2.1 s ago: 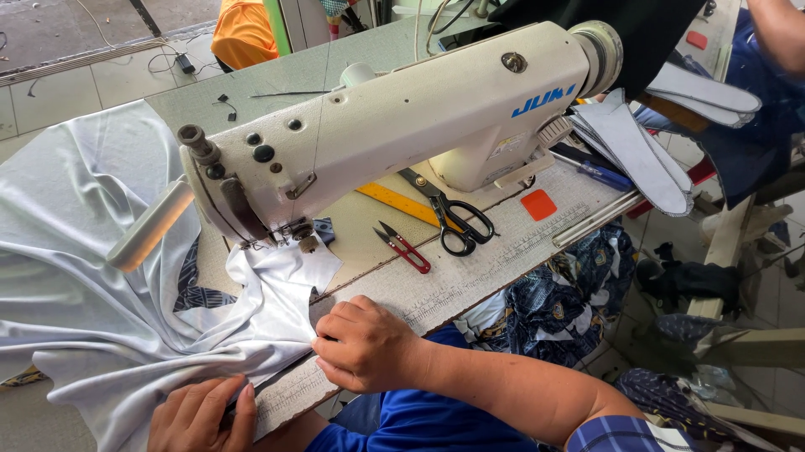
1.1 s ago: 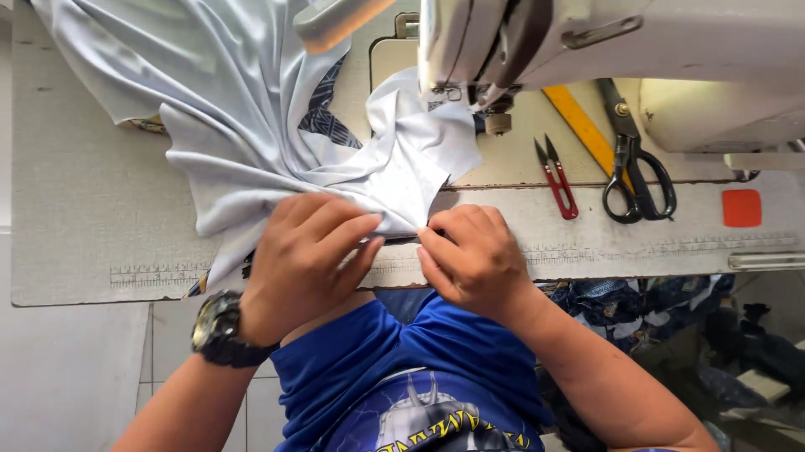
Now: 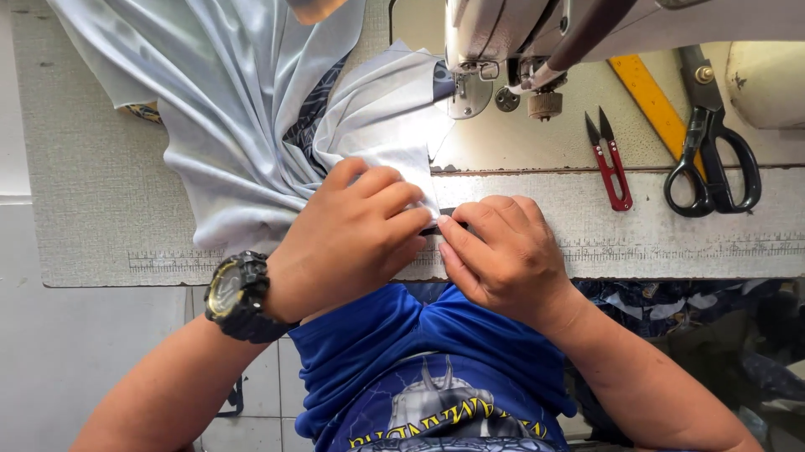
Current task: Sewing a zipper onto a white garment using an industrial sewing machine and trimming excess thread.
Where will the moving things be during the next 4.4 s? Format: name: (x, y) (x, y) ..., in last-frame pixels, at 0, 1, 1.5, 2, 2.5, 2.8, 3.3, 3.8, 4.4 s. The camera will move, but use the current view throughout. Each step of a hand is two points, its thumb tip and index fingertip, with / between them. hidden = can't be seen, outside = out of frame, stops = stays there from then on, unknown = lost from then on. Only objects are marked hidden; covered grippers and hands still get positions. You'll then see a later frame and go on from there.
white garment with black zipper: (264, 119) (260, 144) (264, 147) (262, 150) (264, 150) (268, 149) stops
left hand: (426, 240)/(415, 226) (428, 222)/(409, 229) (407, 239)/(420, 238) (421, 231)/(407, 233) (397, 222)/(397, 244) (400, 225)/(399, 254) (421, 221)/(418, 224) (416, 220)/(417, 222) (426, 213)/(420, 212)
right hand: (442, 239)/(442, 222) (451, 237)/(441, 224) (452, 236)/(441, 222) (451, 237)/(437, 222) (452, 239)/(440, 223) (451, 238)/(440, 222) (452, 237)/(441, 222) (458, 231)/(449, 222) (452, 234)/(442, 218)

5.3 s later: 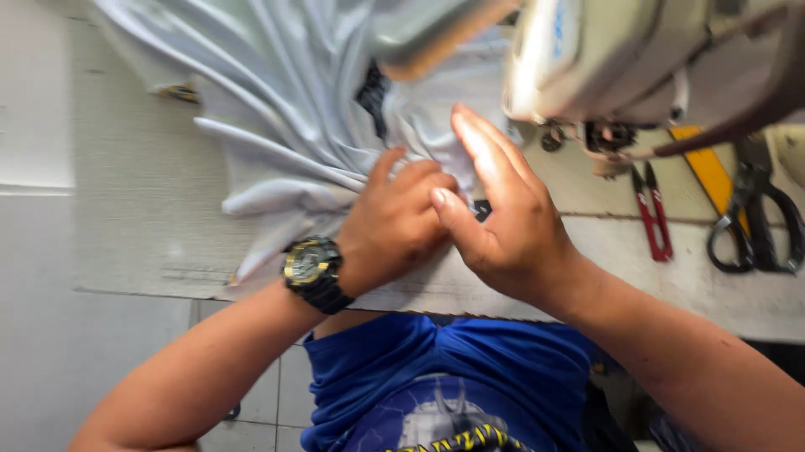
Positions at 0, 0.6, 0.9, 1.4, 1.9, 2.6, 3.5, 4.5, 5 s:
white garment with black zipper: (308, 113) (299, 102) (310, 96) (315, 88) (308, 86) (305, 76) (316, 87) (309, 37) outside
left hand: (457, 206)/(452, 210) (457, 219)/(459, 203) (489, 166)/(481, 163) (497, 158)/(486, 151) (495, 151)/(483, 152) (500, 122)/(479, 129) (493, 136)/(470, 138) (482, 154)/(470, 156) (492, 152)/(493, 147)
right hand: (445, 191)/(460, 119) (367, 281)/(356, 245) (540, 174)/(532, 173) (529, 177)/(518, 163) (528, 177)/(515, 158) (529, 166)/(518, 130) (536, 162)/(532, 131) (532, 108)/(541, 113) (548, 115)/(537, 96)

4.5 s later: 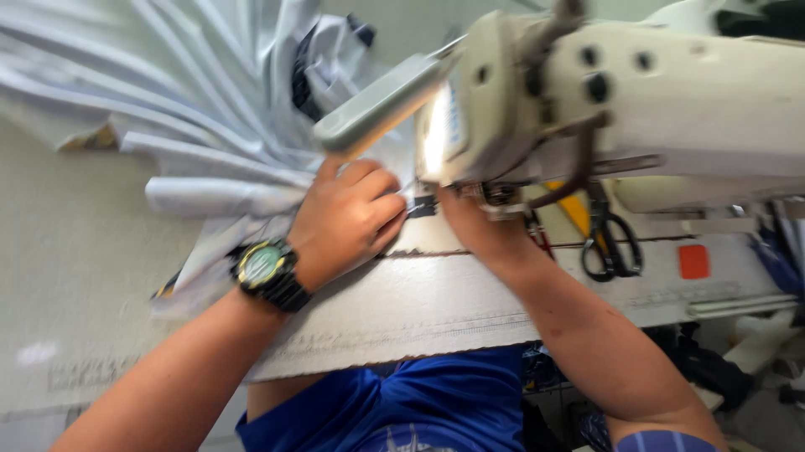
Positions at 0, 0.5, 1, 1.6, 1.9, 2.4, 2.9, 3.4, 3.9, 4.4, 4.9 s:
white garment with black zipper: (233, 119) (255, 83) (274, 73) (277, 69) (276, 80) (245, 135) (229, 131) (233, 125) (232, 130) stops
left hand: (403, 211)/(393, 213) (412, 209)/(412, 205) (416, 211)/(416, 205) (414, 211)/(414, 202) (415, 212)/(406, 211) (412, 205)/(401, 208) (418, 191)/(406, 192) (420, 182)/(404, 184) (419, 178)/(404, 182) (418, 178)/(398, 183) (417, 179)/(394, 185)
right hand: (438, 171)/(446, 174) (452, 175)/(441, 161) (458, 168)/(455, 149) (467, 162)/(474, 137) (466, 165)/(476, 138) (456, 174)/(460, 140) (435, 202)/(445, 180) (435, 193)/(451, 193) (434, 189)/(448, 180) (436, 183)/(441, 171) (429, 182)/(446, 161)

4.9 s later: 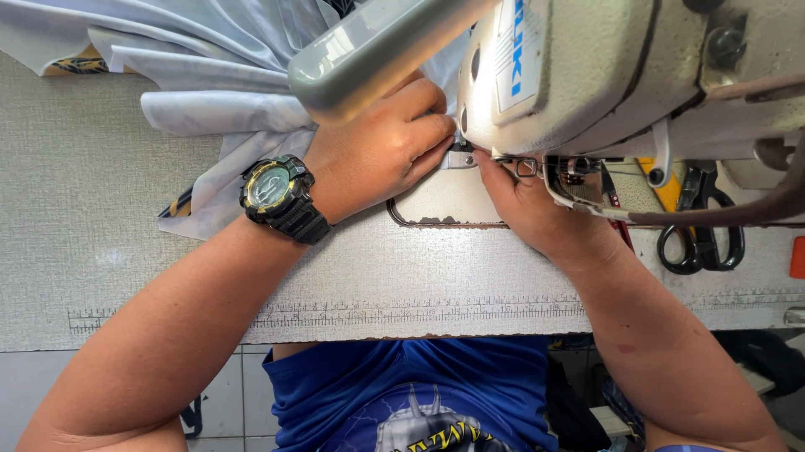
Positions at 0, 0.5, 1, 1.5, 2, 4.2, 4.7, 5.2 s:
white garment with black zipper: (220, 63) (224, 62) (222, 61) (229, 65) (233, 69) outside (135, 18) (108, 187)
left hand: (458, 133)/(428, 139) (454, 134)/(425, 137) (453, 132)/(424, 136) (451, 131)/(422, 137) (448, 123)/(422, 133) (441, 116)/(427, 114) (338, 42)/(332, 33) (313, 226)/(307, 219)
right hand: (473, 135)/(500, 110) (478, 139)/(479, 130) (479, 143)/(478, 136) (481, 144)/(476, 131) outside unknown

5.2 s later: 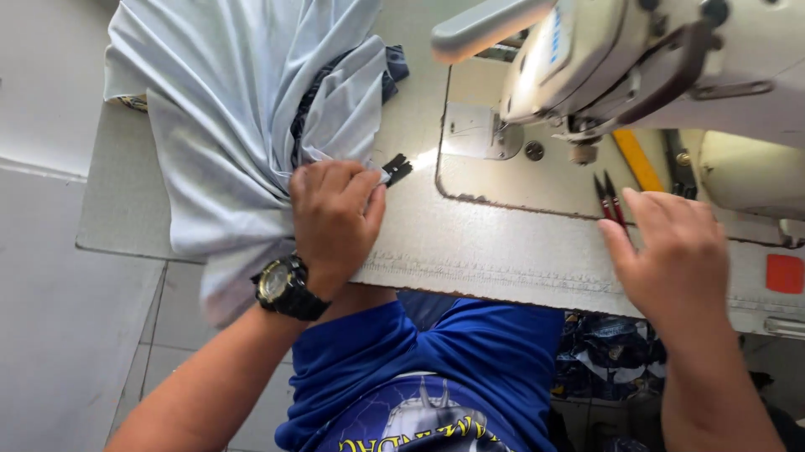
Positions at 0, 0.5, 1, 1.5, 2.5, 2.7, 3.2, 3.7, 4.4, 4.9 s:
white garment with black zipper: (252, 126) (240, 144) (240, 148) (252, 151) (294, 160) (295, 160) (292, 163) stops
red thread snips: (611, 205) (524, 225) (422, 205) (474, 205) (467, 239) (465, 224) (457, 247) (457, 240) (461, 256) (456, 250)
left hand: (380, 184)/(378, 176) (376, 195)/(373, 192) (376, 195)/(371, 190) (394, 214)/(391, 210) (420, 249)/(413, 246) stops
right hand: (614, 224)/(630, 198) (528, 227)/(518, 199) (420, 208)/(414, 187) (458, 215)/(460, 185) (467, 232)/(475, 237) (461, 226)/(468, 224) (460, 245)/(460, 240) (451, 249)/(454, 227) (457, 258)/(459, 251) (455, 255)/(454, 247)

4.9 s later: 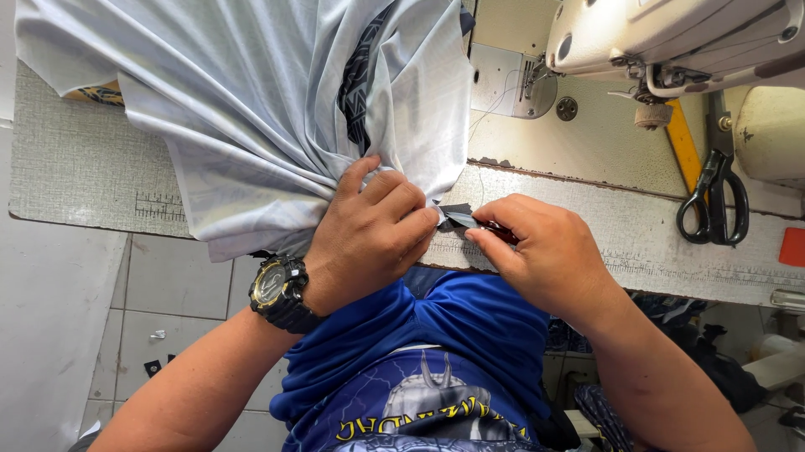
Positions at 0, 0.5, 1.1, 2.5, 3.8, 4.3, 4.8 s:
white garment with black zipper: (282, 119) (283, 119) (282, 118) (344, 106) (439, 97) (433, 139) (432, 137)
red thread snips: (485, 226) (483, 221) (479, 209) (663, 184) stops
left hand: (435, 220)/(427, 221) (435, 222)/(427, 221) (435, 221)/(427, 222) (403, 146)/(364, 75) (405, 141)/(390, 162) (379, 228)/(349, 220) unknown
right hand: (475, 228)/(475, 219) (488, 218)/(489, 215) (492, 202)/(489, 208) (466, 251)/(473, 226) (523, 206)/(527, 214) (477, 256)/(487, 249) (480, 251)/(496, 245)

